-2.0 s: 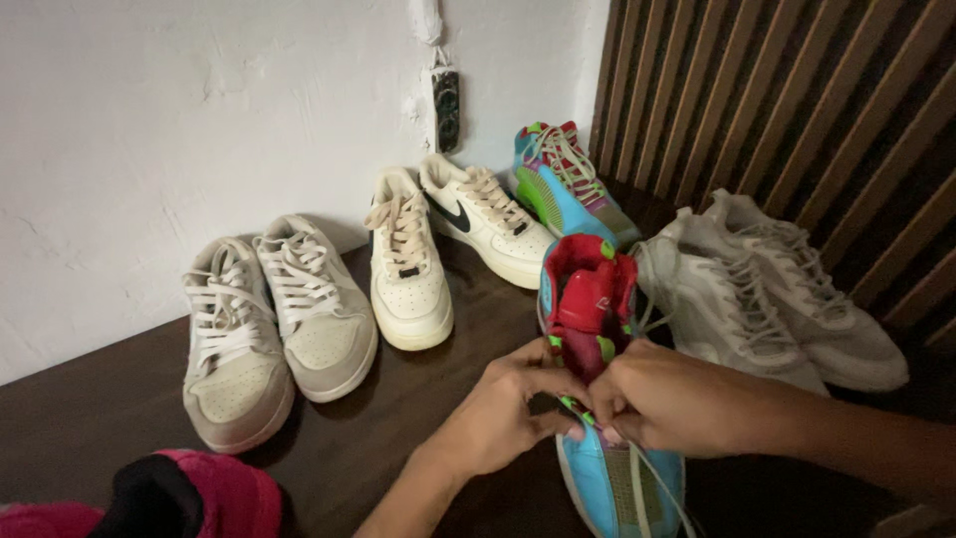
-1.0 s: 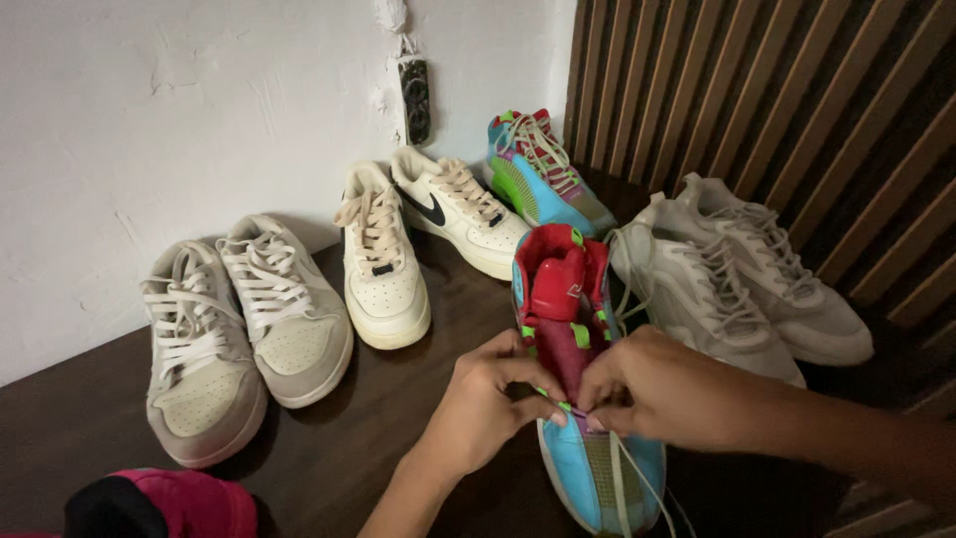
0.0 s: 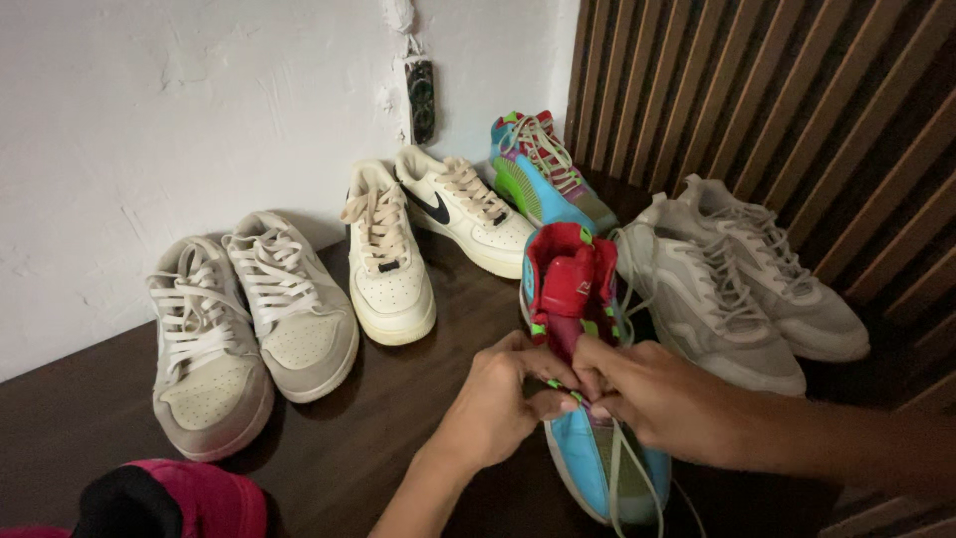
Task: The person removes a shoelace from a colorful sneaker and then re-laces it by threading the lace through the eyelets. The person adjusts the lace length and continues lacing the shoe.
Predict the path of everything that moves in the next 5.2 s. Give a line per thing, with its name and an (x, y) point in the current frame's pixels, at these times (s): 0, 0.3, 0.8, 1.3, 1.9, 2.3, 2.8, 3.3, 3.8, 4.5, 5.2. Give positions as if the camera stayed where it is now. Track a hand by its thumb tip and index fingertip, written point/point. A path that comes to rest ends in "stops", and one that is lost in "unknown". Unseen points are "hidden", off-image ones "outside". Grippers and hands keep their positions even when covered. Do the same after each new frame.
blue and red multicolor sneaker: (590, 377) (589, 377) (588, 371) (587, 371) (597, 377) (577, 370) (562, 371) (550, 382) stops
pale loose shoelace: (617, 439) (615, 435) (611, 434) (608, 435) (606, 436) (577, 412) (513, 245) (471, 330) (495, 342) (536, 403) (583, 354)
left hand: (569, 408)/(574, 382) (570, 409)/(570, 385) (563, 407)/(562, 386) (563, 416)/(568, 376) (576, 420)/(541, 327) (566, 394)/(540, 310) (552, 424)/(537, 339) (511, 371)/(508, 360) (518, 361)/(509, 360) (516, 405)/(530, 376) (532, 405)/(536, 398)
right hand: (594, 414)/(594, 387) (595, 407)/(597, 379) (586, 413)/(592, 390) (583, 414)/(593, 391) (573, 395)/(583, 384) (549, 335)/(541, 328) outside (448, 243)/(453, 218) (561, 439)/(550, 414) (564, 460)/(563, 414) (552, 453)/(551, 435)

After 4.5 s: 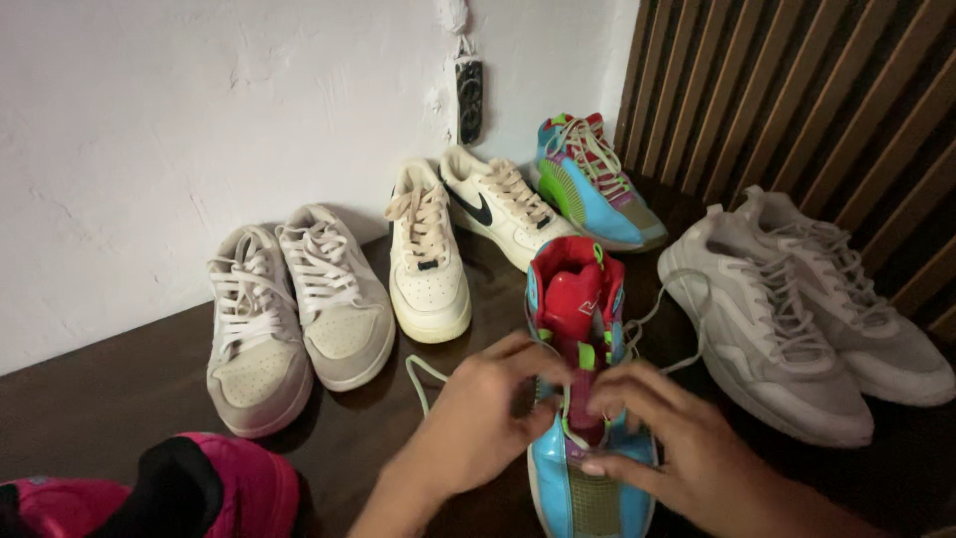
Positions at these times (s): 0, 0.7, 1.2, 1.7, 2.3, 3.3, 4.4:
blue and red multicolor sneaker: (586, 392) (581, 395) (573, 391) (553, 394) (546, 387) (536, 392) (509, 378)
pale loose shoelace: (568, 411) (619, 365) (513, 368) (509, 382) (652, 288) (570, 401) (484, 362)
left hand: (547, 411)/(563, 383) (563, 412)/(567, 406) (438, 282)/(440, 269) (442, 250)/(453, 198) (536, 373)/(526, 357) (476, 432)/(476, 407) (413, 210)/(406, 189)
right hand: (592, 471)/(594, 424) (581, 462)/(581, 444) (612, 445)/(572, 419) (640, 362)/(632, 345) (749, 99)/(746, 98) (587, 390)/(551, 391) (584, 370)/(548, 357)

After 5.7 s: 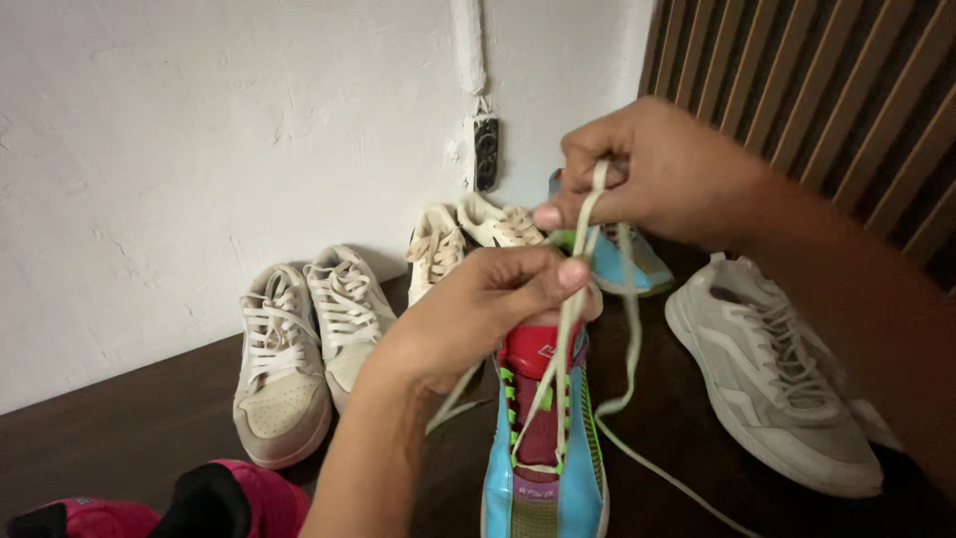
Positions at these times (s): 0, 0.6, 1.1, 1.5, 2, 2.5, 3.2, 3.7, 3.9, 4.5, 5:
blue and red multicolor sneaker: (542, 423) (542, 423) (542, 423) (542, 423) (542, 423) (542, 423) (542, 423) (494, 430) (500, 430) (561, 417) (578, 424)
pale loose shoelace: (575, 306) (490, 361) (441, 329) (438, 284) (420, 255) (418, 267) (460, 337) (502, 333) (517, 328) (562, 305) (551, 322)
left hand: (576, 271)/(582, 309) (290, 424)/(318, 439) (274, 352)/(291, 401) (286, 256)/(301, 301) (272, 237)/(298, 234) (263, 237)/(293, 233) (376, 225)/(385, 216) (487, 430)/(496, 316) (493, 428)/(484, 319) (514, 444)/(513, 310) (497, 396)/(497, 372)
right hand: (555, 223)/(596, 219) (674, 165)/(690, 191) (631, 271)/(632, 275) (638, 284)/(629, 276) (626, 288)/(622, 288) (621, 288)/(621, 293) (521, 445)/(513, 418) (527, 381)/(527, 400) (545, 370)/(541, 383) (600, 322)/(585, 328) (553, 337)/(541, 353)

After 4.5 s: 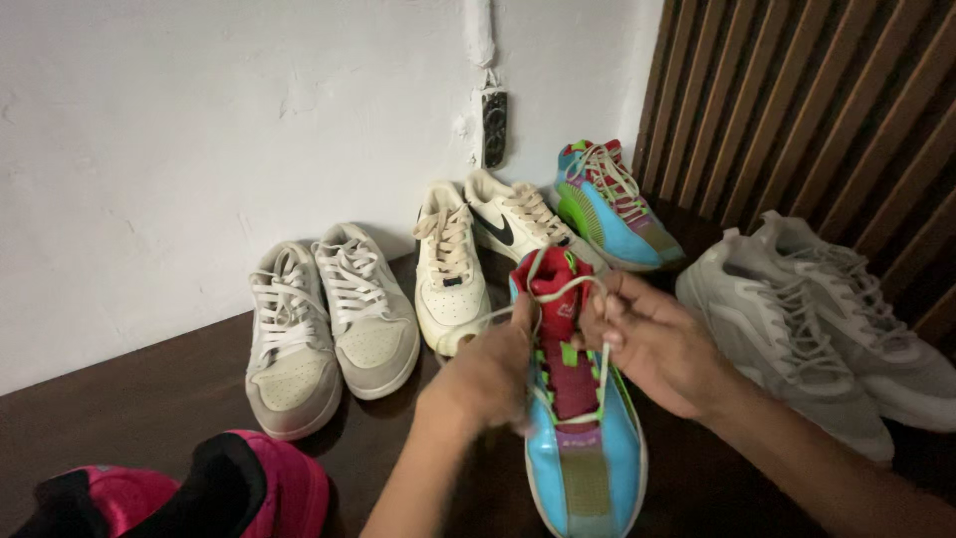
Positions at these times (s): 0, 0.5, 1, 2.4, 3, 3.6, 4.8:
blue and red multicolor sneaker: (574, 393) (592, 398) (592, 398) (592, 398) (592, 398) (604, 396) (599, 393)
pale loose shoelace: (575, 284) (564, 300) (546, 327) (493, 165) (509, 184) (524, 281) (564, 309)
left hand: (526, 422)/(525, 290) (510, 374)/(509, 350) (545, 360)/(539, 317) (304, 174)/(343, 253) (338, 234)/(337, 240) (577, 410)/(607, 395) (546, 379)/(557, 367)
right hand: (614, 300)/(598, 306) (566, 315)/(554, 332) (557, 317)/(547, 307) (704, 94)/(696, 137) (672, 133)/(656, 182) (616, 395)/(641, 378) (606, 403)/(598, 370)

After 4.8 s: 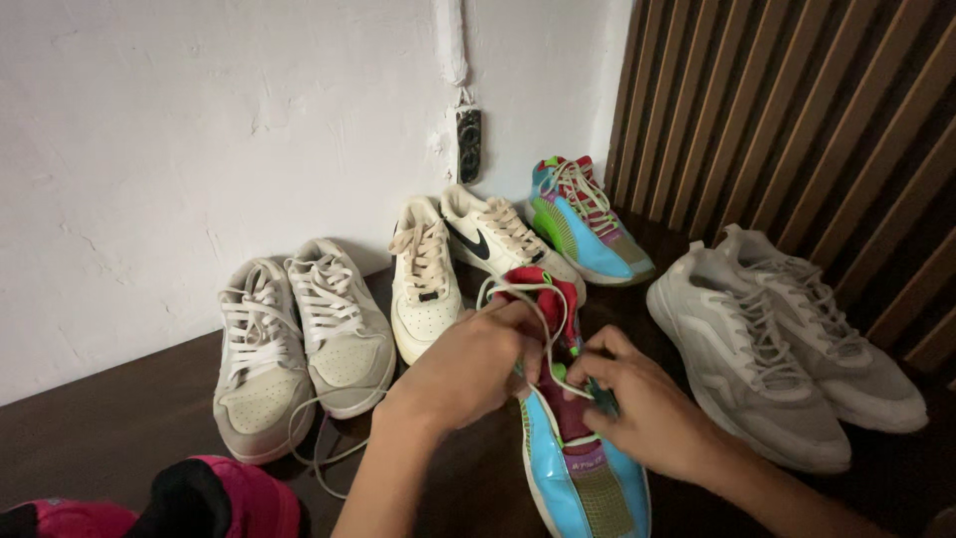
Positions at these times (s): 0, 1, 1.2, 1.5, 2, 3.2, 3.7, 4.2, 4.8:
pale loose shoelace: (538, 321) (555, 222) (506, 140) (574, 154) (569, 71) (591, 151) (585, 172) (575, 197) (525, 291)
left hand: (521, 392)/(532, 380) (465, 264)/(454, 301) (505, 175)/(476, 213) (453, 223)/(452, 273) (478, 220)/(453, 271) (455, 339)/(500, 342) (460, 347)/(485, 367) (423, 324)/(445, 343) (385, 250)/(399, 286)
right hand: (581, 414)/(572, 382) (562, 263)/(532, 211) (523, 214)/(518, 195) (585, 140)/(574, 130) (617, 27)/(592, 29) (619, 102)/(621, 133) (612, 135)/(611, 157) (609, 165)/(607, 179) (568, 281)/(569, 292)

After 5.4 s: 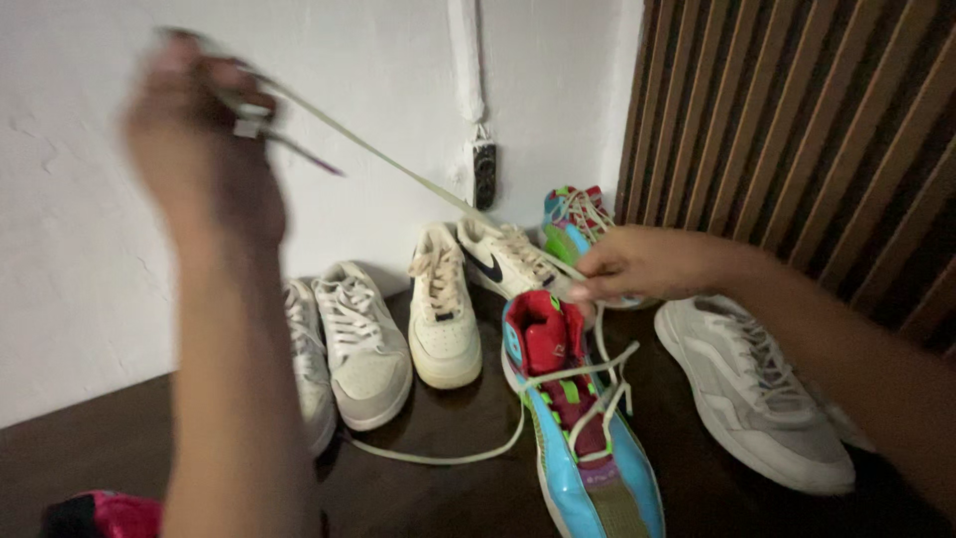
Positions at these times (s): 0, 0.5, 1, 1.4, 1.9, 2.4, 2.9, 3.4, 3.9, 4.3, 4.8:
pale loose shoelace: (500, 236) (562, 280) (589, 319) (567, 402) (565, 394) (583, 289) (551, 282) (551, 326) (552, 175) (551, 200) (565, 171)
left hand: (173, 39)/(198, 55) (455, 284)/(488, 280) (568, 442)/(566, 418) (556, 408)/(568, 392) (565, 445)/(563, 383) (534, 362)/(554, 348) (644, 393)/(659, 387) (533, 297)/(542, 273) (482, 196)/(487, 227) (405, 191)/(416, 238) (404, 218)/(413, 258)
right hand: (573, 293)/(593, 309) (588, 169)/(579, 208) (542, 191)/(533, 218) (595, 405)/(584, 344) (637, 492)/(594, 469) (606, 181)/(601, 188) (524, 194)/(526, 187) (563, 264)/(547, 231) (643, 200)/(570, 231) (653, 198)/(601, 223) (676, 155)/(658, 192)

